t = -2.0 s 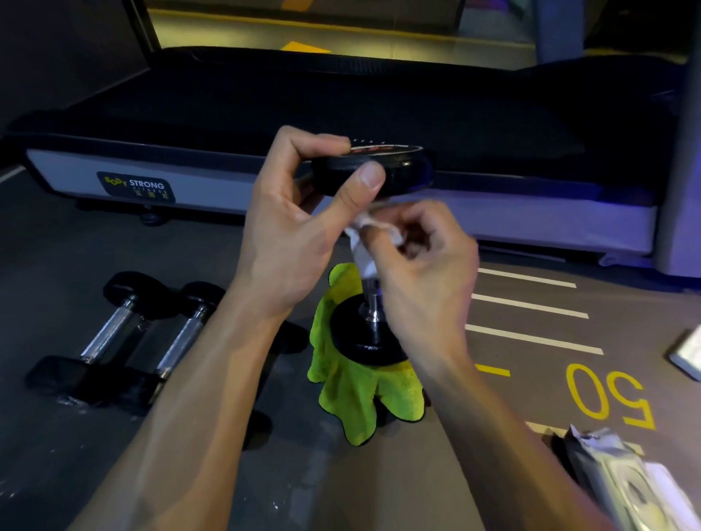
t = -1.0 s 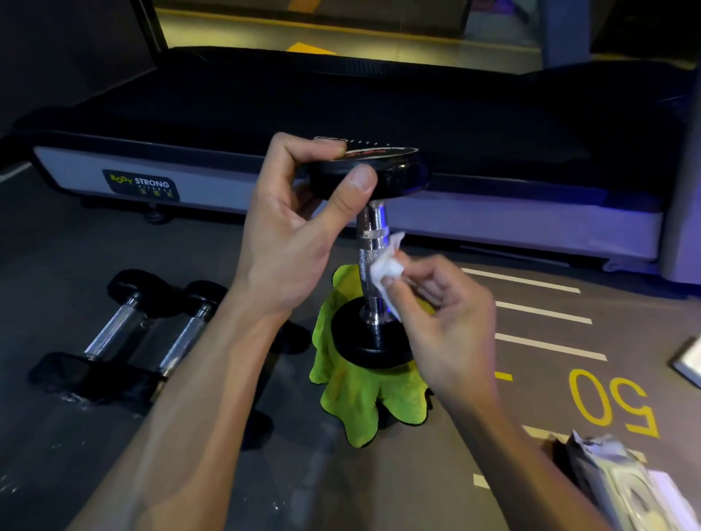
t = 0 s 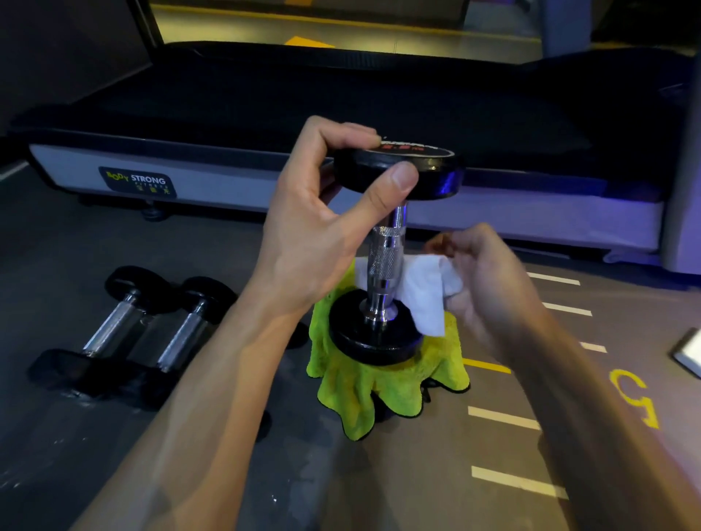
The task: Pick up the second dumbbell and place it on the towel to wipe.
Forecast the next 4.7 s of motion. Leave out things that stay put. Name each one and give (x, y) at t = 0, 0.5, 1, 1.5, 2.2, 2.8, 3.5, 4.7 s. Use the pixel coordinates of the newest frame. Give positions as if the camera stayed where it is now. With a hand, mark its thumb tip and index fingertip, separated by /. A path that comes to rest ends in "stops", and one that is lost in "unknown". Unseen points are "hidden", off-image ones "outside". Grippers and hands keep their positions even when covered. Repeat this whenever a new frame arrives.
white wet wipe: (422, 287) (350, 306) (383, 309) (403, 287) (398, 303) (383, 298) (371, 298) (391, 253)
left hand: (403, 166)/(372, 144) (406, 179)/(372, 151) (407, 177)/(371, 148) (402, 183)/(366, 152) (406, 179)/(370, 150) (418, 169)/(373, 150) (424, 168)/(375, 153) (436, 166)/(378, 154)
right hand: (443, 237)/(417, 260) (404, 226)/(366, 276) (431, 271)/(408, 275) (419, 237)/(365, 265) (398, 215)/(351, 268) (419, 223)/(358, 257) (413, 198)/(361, 230) (353, 259)/(362, 274)

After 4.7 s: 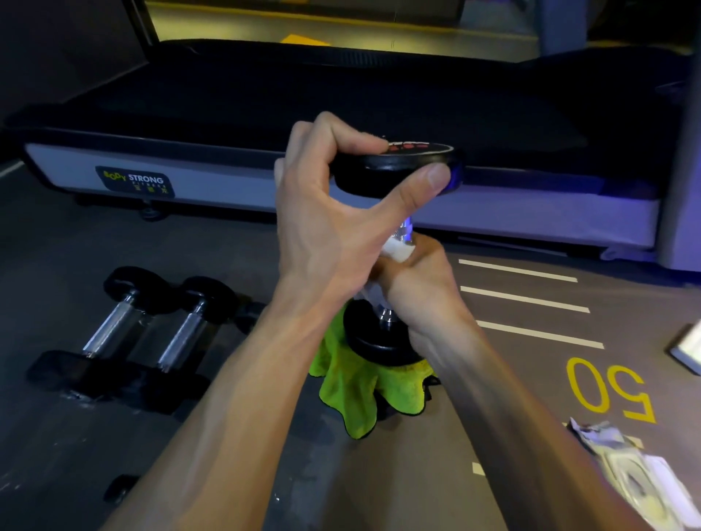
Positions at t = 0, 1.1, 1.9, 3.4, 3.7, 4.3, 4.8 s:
small round-headed black dumbbell: (391, 254) (384, 251) (386, 250) (398, 258) (385, 257) (364, 256) (229, 320)
white wet wipe: (394, 252) (389, 271) (382, 231) (391, 288) (399, 300) (395, 305) (355, 361)
left hand: (442, 165)/(383, 153) (406, 164)/(362, 146) (405, 152)/(376, 147) (416, 161)/(385, 149) (386, 169)/(367, 148) (377, 259)/(375, 256) (252, 313)/(251, 313)
right hand: (357, 258)/(366, 273) (409, 230)/(379, 234) (411, 192)/(387, 221) (370, 303)/(373, 267) (376, 302)/(369, 292) (392, 277)/(360, 288) (384, 327)/(331, 350)

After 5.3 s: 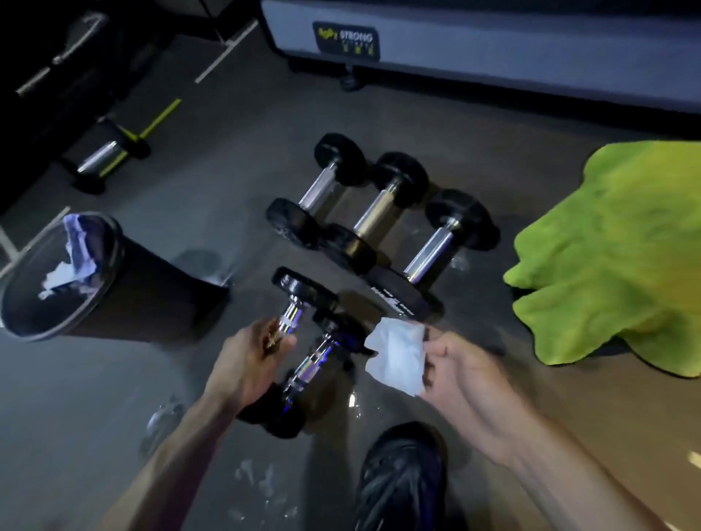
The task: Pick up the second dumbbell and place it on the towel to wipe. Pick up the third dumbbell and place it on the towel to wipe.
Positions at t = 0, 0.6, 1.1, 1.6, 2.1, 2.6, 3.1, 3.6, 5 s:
small round-headed black dumbbell: (278, 337) (261, 300) (255, 314) (288, 280) stops
large faceted black dumbbell with white lettering: (430, 253) (430, 253) (430, 253) (430, 253) (431, 258) (437, 275) outside outside outside
white wet wipe: (396, 355) (391, 342) (398, 332) (459, 321) (488, 308) (532, 309) outside outside outside
left hand: (293, 335)/(279, 348) (270, 306)/(262, 302) (264, 319)/(260, 315) (427, 233)/(422, 236) (458, 223)/(450, 244) (456, 240)/(456, 234) outside outside outside
right hand: (423, 349)/(390, 333) (390, 318)/(384, 328) (401, 310)/(394, 317) (469, 301)/(468, 316) (512, 291)/(492, 299) (562, 292)/(542, 316) outside outside outside

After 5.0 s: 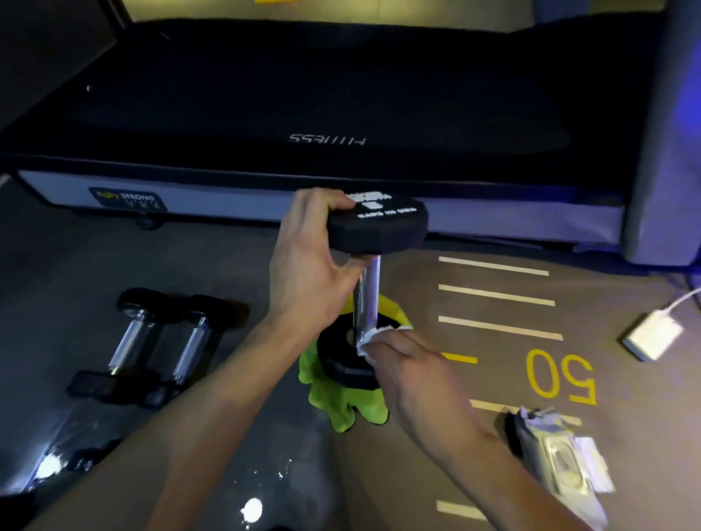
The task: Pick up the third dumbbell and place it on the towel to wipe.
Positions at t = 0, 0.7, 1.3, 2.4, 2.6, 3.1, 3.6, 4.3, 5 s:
large faceted black dumbbell with white lettering: (367, 293) (354, 331) (349, 328) (351, 313) (355, 317) (355, 306) (350, 314) (355, 305) (350, 308)
white wet wipe: (378, 336) (340, 363) (416, 344) (374, 335) (404, 325) (349, 337) (357, 316) (369, 283) (365, 272)
left hand: (373, 252)/(350, 205) (355, 292)/(334, 249) (362, 290)/(338, 223) (366, 256)/(345, 210) (373, 262)/(354, 212) (368, 252)/(352, 209) (368, 252)/(354, 212) (350, 213)/(352, 208) (350, 219)/(353, 216)
right hand: (377, 370)/(360, 358) (352, 378)/(354, 393) (429, 312)/(422, 324) (386, 338)/(376, 332) (410, 315)/(404, 317) (341, 335)/(333, 334) (366, 283)/(355, 277) (367, 303)/(362, 248) (359, 324)/(356, 269)

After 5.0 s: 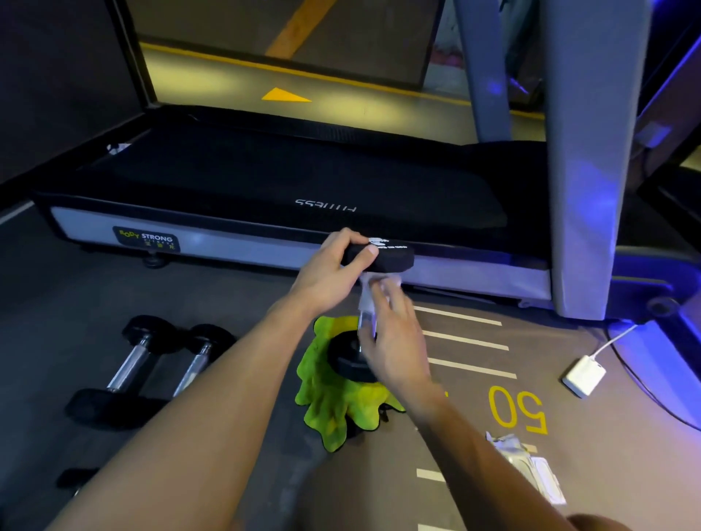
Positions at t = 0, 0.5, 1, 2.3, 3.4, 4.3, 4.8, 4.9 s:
white wet wipe: (375, 287) (360, 338) (361, 337) (368, 357) (375, 302) (365, 290) (369, 308) (367, 331)
right hand: (368, 325)/(368, 284) (361, 353)/(349, 337) (353, 359)/(352, 361) (380, 351)/(372, 349) (380, 309)/(372, 309) (378, 289)/(378, 283) (380, 305)/(372, 312) (375, 321)/(368, 334)

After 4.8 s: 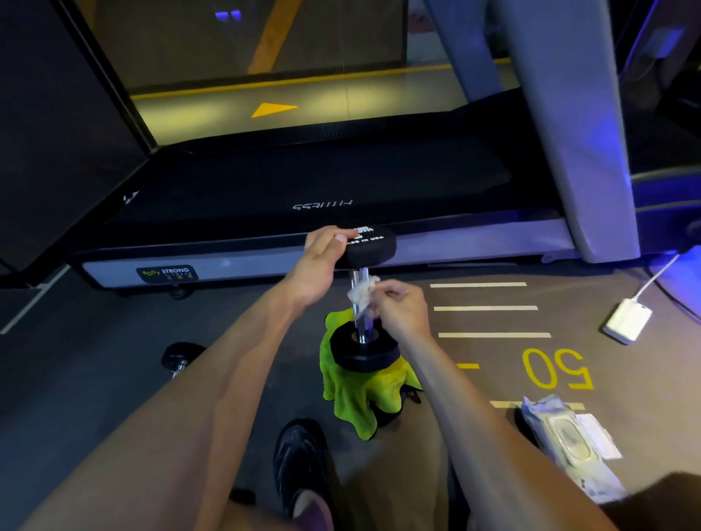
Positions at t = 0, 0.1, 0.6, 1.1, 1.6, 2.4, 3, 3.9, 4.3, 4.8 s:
large faceted black dumbbell with white lettering: (361, 301) (360, 299) (359, 302) (356, 300) (349, 299) (347, 300) (335, 304) (331, 306) (321, 309) (322, 309)
white wet wipe: (361, 296) (366, 319) (375, 334) (363, 329) (341, 297) (337, 271) (351, 333) (357, 338) (342, 334) hidden
left hand: (340, 237)/(359, 234) (338, 236)/(355, 234) (337, 237)/(357, 235) (356, 248)/(356, 234) (341, 240)/(341, 233) (338, 241)/(339, 237) (346, 257)/(320, 255) (342, 252)/(324, 249) (318, 258)/(311, 248) (316, 253)/(308, 246)
right hand: (373, 291)/(365, 299) (372, 307)/(367, 321) (382, 324)/(390, 342) (369, 314)/(373, 330) (356, 289)/(358, 293) (353, 273)/(352, 268) (360, 316)/(358, 324) (363, 333)/(365, 349) (345, 320)/(345, 330) (335, 278)/(324, 272)

